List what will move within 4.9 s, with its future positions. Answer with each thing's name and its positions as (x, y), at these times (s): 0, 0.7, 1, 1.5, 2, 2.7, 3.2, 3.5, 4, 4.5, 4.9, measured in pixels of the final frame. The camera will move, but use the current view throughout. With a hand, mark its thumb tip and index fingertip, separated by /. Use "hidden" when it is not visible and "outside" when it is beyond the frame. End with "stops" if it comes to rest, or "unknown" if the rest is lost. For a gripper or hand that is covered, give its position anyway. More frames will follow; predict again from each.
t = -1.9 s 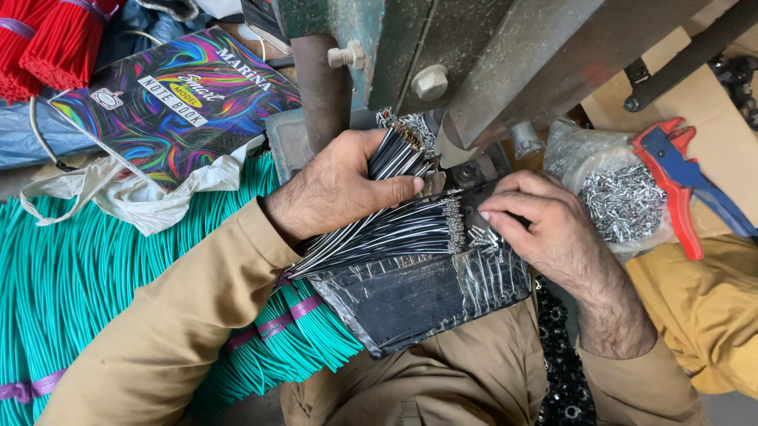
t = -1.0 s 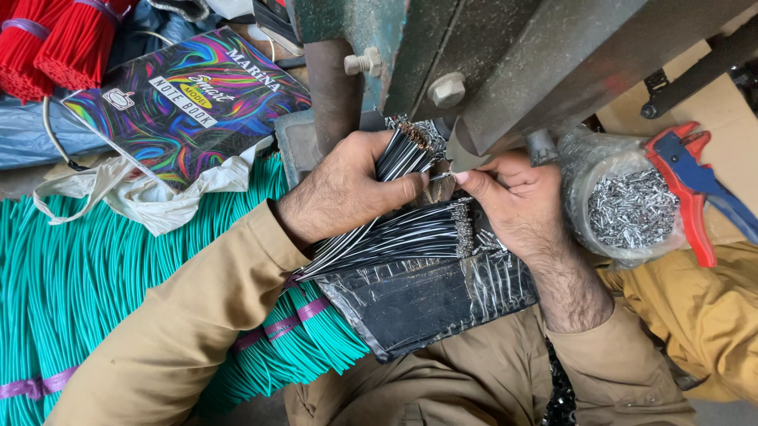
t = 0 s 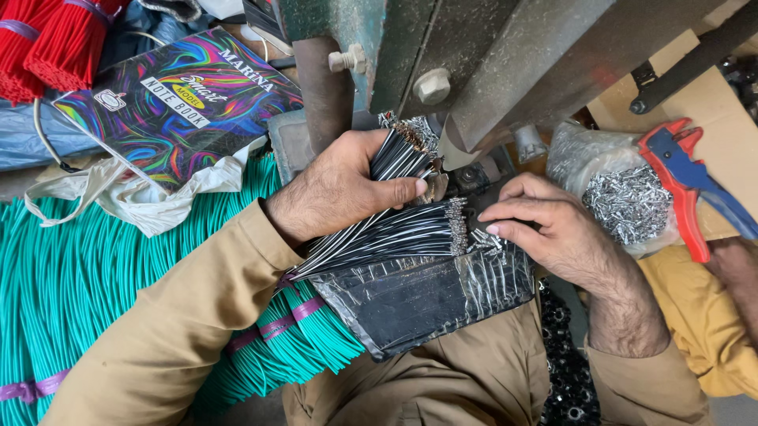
small metal terminal: hidden hidden (463, 171) (443, 173) (439, 174) hidden hidden hidden hidden hidden hidden
small metal terminal: hidden hidden hidden hidden hidden (494, 209) (443, 173) (446, 178) hidden hidden hidden
right hand: (492, 234)/(486, 220) (490, 222)/(501, 215) (479, 177)/(474, 171) (455, 175)/(454, 169) (459, 185)/(454, 175) (494, 197)/(489, 188) (460, 172)/(456, 166) (457, 175)/(456, 171) (479, 227)/(480, 214) (502, 196)/(501, 187) (500, 204)/(501, 194)

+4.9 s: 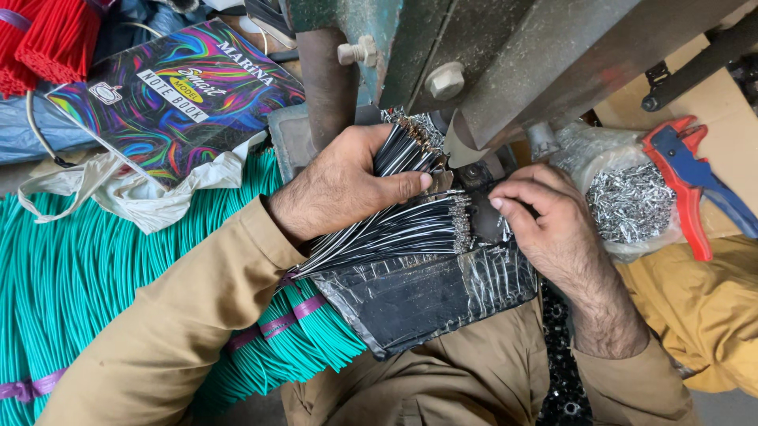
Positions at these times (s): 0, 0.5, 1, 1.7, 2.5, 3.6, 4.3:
small metal terminal: (494, 204) (454, 171) hidden hidden hidden hidden hidden
small metal terminal: hidden hidden hidden (507, 220) (451, 170) (443, 170) hidden
right hand: (502, 202)/(503, 192) (469, 172)/(470, 169) (459, 171)/(459, 167) (519, 219)/(516, 207) (465, 169)/(463, 164) (459, 178)/(455, 168) (498, 197)/(497, 190)

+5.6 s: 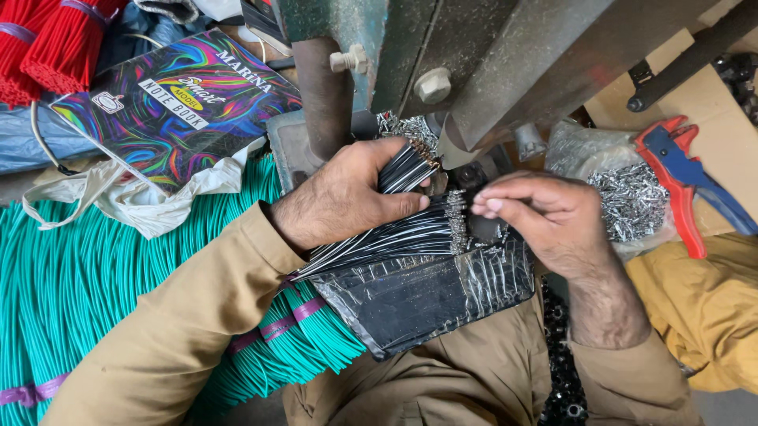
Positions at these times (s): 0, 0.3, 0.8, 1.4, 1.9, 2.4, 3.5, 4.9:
small metal terminal: hidden (506, 228) (473, 174) (440, 173) (460, 202) hidden hidden hidden
small metal terminal: hidden hidden hidden hidden hidden (491, 213) (438, 184) hidden
left hand: (427, 204)/(423, 181) (422, 186)/(421, 174) (421, 181)/(419, 175) (414, 182)/(415, 173) (422, 190)/(417, 178) (426, 181)/(425, 177) (417, 192)/(412, 177) (418, 184)/(418, 176)
right hand: (491, 205)/(485, 194) (517, 227)/(511, 212) (493, 183)/(485, 174) (454, 177)/(454, 170) (483, 202)/(477, 192) (497, 216)/(501, 207) (463, 196)/(459, 181) (489, 182)/(484, 176)

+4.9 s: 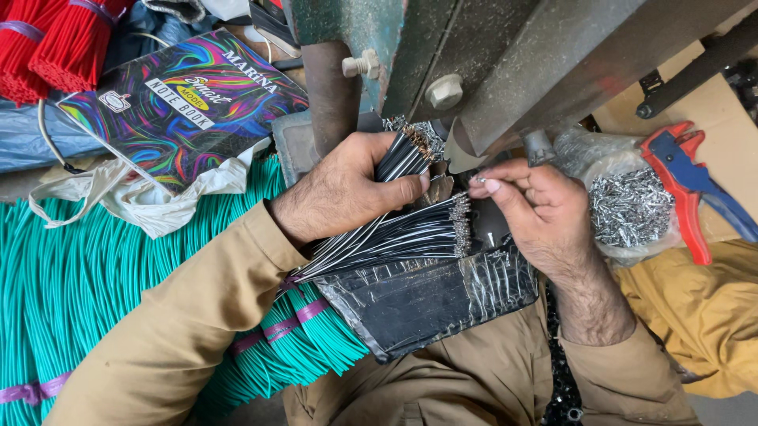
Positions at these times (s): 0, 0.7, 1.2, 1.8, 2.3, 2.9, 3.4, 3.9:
small metal terminal: (480, 180) (445, 175) hidden hidden hidden hidden hidden hidden
small metal terminal: (490, 239) (490, 239) (490, 239) (490, 234) (463, 174) (445, 175) (458, 197) hidden
right hand: (493, 185)/(488, 179) (460, 177)/(458, 172) (495, 219)/(488, 207) (494, 243)/(492, 228) (482, 181)/(478, 175) (460, 178)/(462, 177) (476, 195)/(471, 185) (503, 231)/(509, 224)

